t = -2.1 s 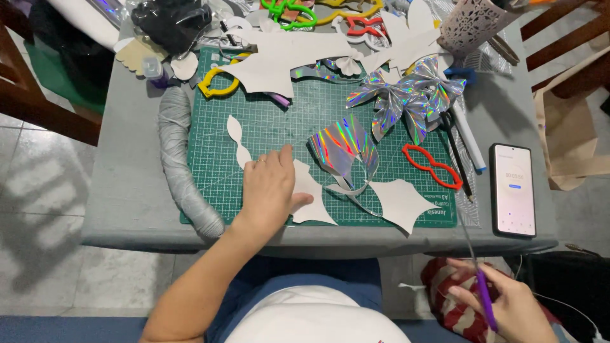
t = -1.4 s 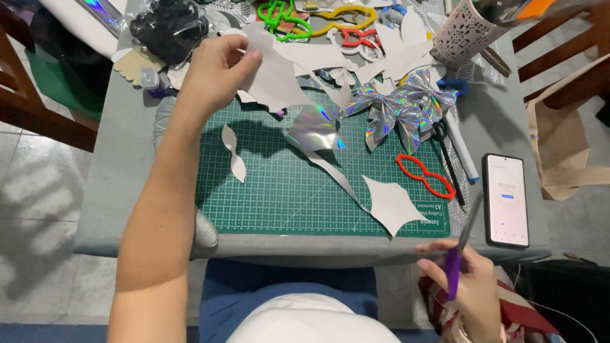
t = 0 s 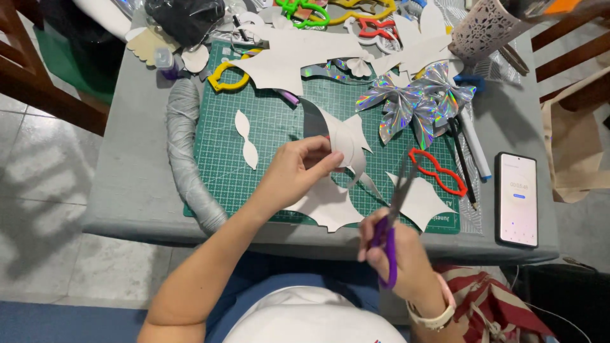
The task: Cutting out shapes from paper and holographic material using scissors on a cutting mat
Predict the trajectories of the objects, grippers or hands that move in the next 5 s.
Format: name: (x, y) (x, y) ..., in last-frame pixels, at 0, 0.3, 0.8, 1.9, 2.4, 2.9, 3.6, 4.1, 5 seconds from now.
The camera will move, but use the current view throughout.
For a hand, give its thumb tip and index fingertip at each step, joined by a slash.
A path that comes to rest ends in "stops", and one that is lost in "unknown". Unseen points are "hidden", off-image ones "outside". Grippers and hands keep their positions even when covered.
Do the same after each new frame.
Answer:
purple-handled scissors: (391, 224) (358, 236) (358, 223) (361, 226) (361, 226) (361, 225) (359, 225) (360, 225) (364, 228)
holographic sheet with white backing: (341, 141) (341, 146) (348, 157) (352, 159) (353, 160) (344, 162) (340, 162) (338, 157) (342, 153)
left hand: (341, 157)/(343, 162) (344, 163)/(337, 173) (350, 182)/(342, 190) (353, 187)/(347, 195) (356, 180)/(350, 169) (355, 191)/(338, 160) (353, 193)/(334, 161) (351, 195)/(338, 153) (353, 202)/(338, 162)
right hand: (371, 253)/(366, 243) (350, 261)/(347, 260) (348, 252)/(344, 246) (347, 253)/(349, 251) (346, 252)/(350, 251) (348, 256)/(339, 249) (349, 255)/(341, 248) (350, 258)/(342, 247) (356, 260)/(347, 249)

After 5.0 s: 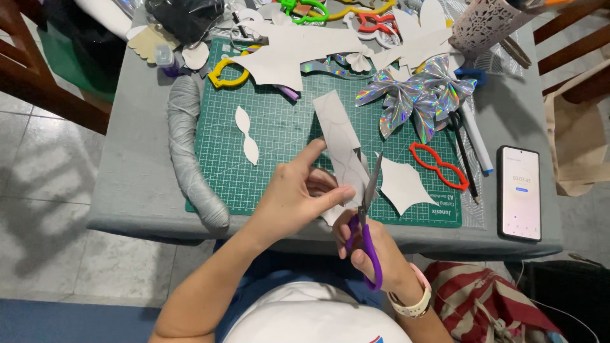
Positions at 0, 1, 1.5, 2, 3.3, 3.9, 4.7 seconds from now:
purple-handled scissors: (363, 221) (365, 236) (363, 223) stops
holographic sheet with white backing: (341, 148) (340, 145) (345, 149) (344, 147) (349, 151) (349, 155) (356, 159)
left hand: (352, 195)/(337, 156) (346, 191)/(334, 146) (350, 198)/(342, 160) (347, 199)/(337, 159) (348, 200)/(335, 174) (343, 197)/(347, 165) (343, 204)/(351, 167)
right hand: (355, 252)/(347, 243) (361, 269)/(358, 265) (354, 251)/(349, 246) (358, 255)/(359, 253) (352, 257)/(361, 250) (355, 260)/(363, 253) (358, 262)/(361, 251)

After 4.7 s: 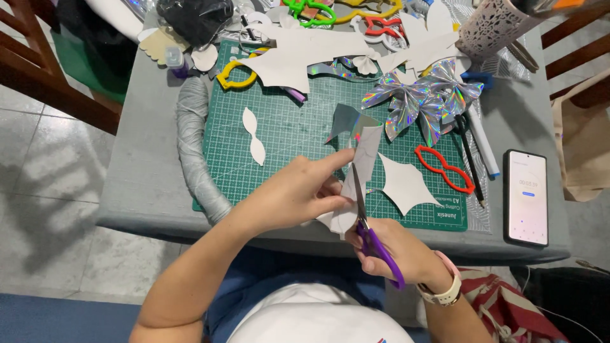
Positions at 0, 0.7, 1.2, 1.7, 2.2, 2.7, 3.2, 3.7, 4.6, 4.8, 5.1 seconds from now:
purple-handled scissors: (364, 227) (368, 227) (368, 229) (361, 237) (359, 238) (358, 240) (357, 241) (352, 240) (349, 240) (348, 242) (351, 245)
holographic sheet with white backing: (360, 160) (363, 162) (360, 161) (346, 162) (344, 164) (344, 165) (342, 167) (339, 171) (336, 173) stops
left hand: (347, 205)/(355, 169) (352, 209)/(361, 169) (346, 199)/(359, 146) (346, 203)/(343, 150) (345, 205)/(340, 150) (345, 198)/(336, 209) (345, 199)/(333, 212) (344, 203)/(342, 212) (340, 197)/(336, 208) stops
right hand: (361, 263)/(364, 253) (362, 264)/(374, 254) (362, 264)/(372, 256) (350, 261)/(348, 255) (344, 257)/(350, 265) (344, 259)/(348, 261) (343, 257)/(350, 265) (341, 259)/(322, 225) (339, 256)/(317, 206) (342, 254)/(317, 208) (340, 255)/(331, 249)

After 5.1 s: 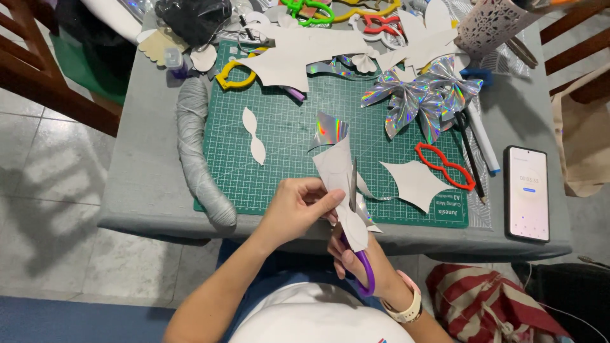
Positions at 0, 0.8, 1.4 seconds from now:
left hand: (342, 195)/(338, 206) (339, 192)/(326, 210) (340, 193)/(326, 213)
right hand: (344, 254)/(335, 248) (344, 251)/(338, 261) (345, 250)/(334, 256)

